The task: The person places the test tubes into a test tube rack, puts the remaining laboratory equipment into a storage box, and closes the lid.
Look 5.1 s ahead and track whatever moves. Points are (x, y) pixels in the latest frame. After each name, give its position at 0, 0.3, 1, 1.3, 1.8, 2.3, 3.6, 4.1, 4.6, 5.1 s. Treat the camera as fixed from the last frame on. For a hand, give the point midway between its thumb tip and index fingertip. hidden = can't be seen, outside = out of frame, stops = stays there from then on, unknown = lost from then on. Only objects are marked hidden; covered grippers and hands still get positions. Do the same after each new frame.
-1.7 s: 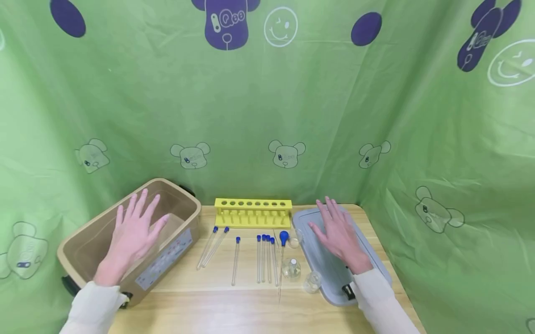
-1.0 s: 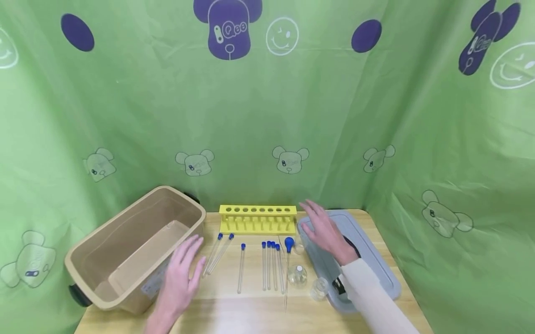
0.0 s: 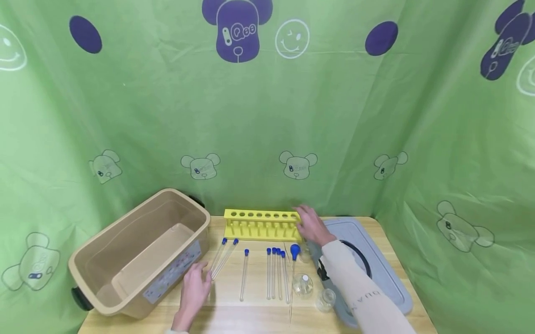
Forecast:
yellow test tube rack: (262, 225) (262, 224) (263, 223) (263, 223) (263, 221) (262, 212) (272, 232) (270, 262) (261, 296) (252, 325)
blue-capped test tube: (217, 258) (217, 256) (218, 256) (218, 255) (217, 252) (218, 248) (204, 278) (193, 278) (181, 274) (176, 273)
left hand: (223, 266) (225, 263) (231, 252) (231, 255) (229, 255) (231, 250) (220, 268) (208, 272) (196, 270) (189, 268)
right hand: (307, 215) (304, 215) (300, 216) (299, 216) (298, 214) (302, 204) (325, 221) (326, 249) (316, 283) (306, 309)

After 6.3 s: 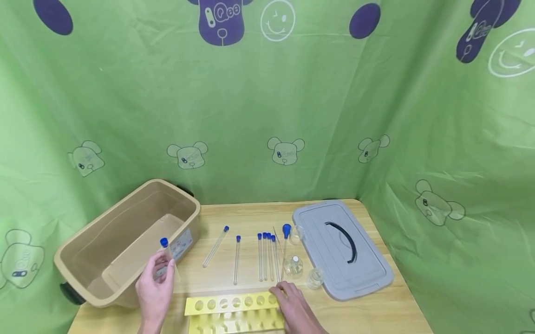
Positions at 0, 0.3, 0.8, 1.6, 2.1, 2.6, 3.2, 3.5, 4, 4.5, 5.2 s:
yellow test tube rack: (238, 314) (239, 301) (242, 288) (244, 277) (244, 274) stops
blue-capped test tube: (172, 261) (175, 260) (185, 254) (195, 246) (204, 250) (207, 256) (208, 261) (209, 263) (209, 264) (209, 263) (215, 263)
glass dropper with blue bulb: (284, 250) (285, 246) (285, 239) (285, 232) stops
left hand: (185, 256) (188, 255) (200, 249) (208, 241) (217, 243) (220, 249) (223, 253) (223, 256) (222, 256) (217, 258) (217, 241)
right hand: (286, 296) (288, 286) (288, 273) (288, 261) (288, 259) (288, 258) (288, 258) (288, 258) (288, 258) (289, 258) (294, 258)

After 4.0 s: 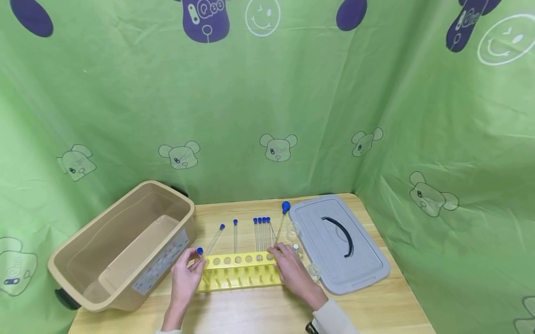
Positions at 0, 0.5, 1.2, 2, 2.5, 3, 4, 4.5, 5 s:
blue-capped test tube: (212, 244) (212, 244) (212, 244) (212, 244) (214, 241) (212, 238) (206, 222) (200, 221) (208, 239)
left hand: (218, 256) (212, 257) (212, 240) (226, 233) (230, 235) (228, 237) (224, 220) (217, 214) (224, 231)

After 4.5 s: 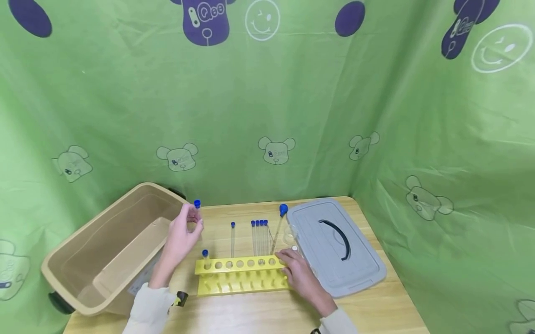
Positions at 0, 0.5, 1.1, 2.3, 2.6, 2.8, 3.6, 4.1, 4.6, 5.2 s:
blue-capped test tube: (198, 224) (206, 241) (213, 257) (216, 263) (216, 264) (217, 266) (218, 267) stops
left hand: (215, 216) (222, 234) (229, 248) (230, 250) (230, 250) (232, 252) (234, 254) (235, 255) (240, 233) (261, 210)

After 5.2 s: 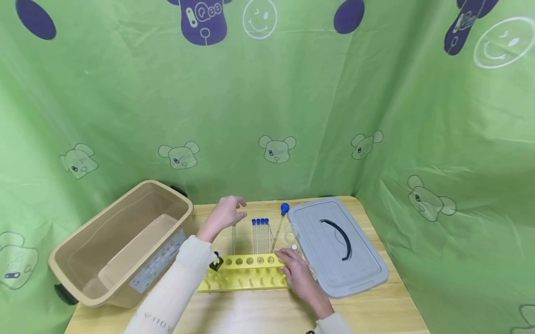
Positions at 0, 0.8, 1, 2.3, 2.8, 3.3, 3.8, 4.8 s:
blue-capped test tube: (233, 241) (234, 234) (236, 231) hidden (234, 213) (237, 214) (231, 234) (228, 255)
left hand: (259, 209) (248, 219) (248, 219) (247, 216) (248, 194) (253, 197) (246, 218) (244, 246)

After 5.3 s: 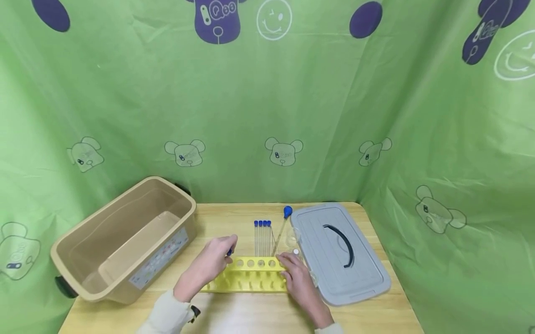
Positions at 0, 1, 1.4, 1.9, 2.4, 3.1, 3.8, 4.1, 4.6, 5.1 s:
blue-capped test tube: (256, 241) (256, 241) (256, 241) (256, 241) (256, 241) (256, 241) hidden hidden hidden (256, 220)
left hand: (245, 255) (233, 249) (218, 256) (221, 262) (219, 262) (215, 263) stops
right hand: (292, 261) (292, 261) (291, 261) (291, 261) (292, 260) (273, 225) (266, 227) (264, 225) (263, 221) (267, 201)

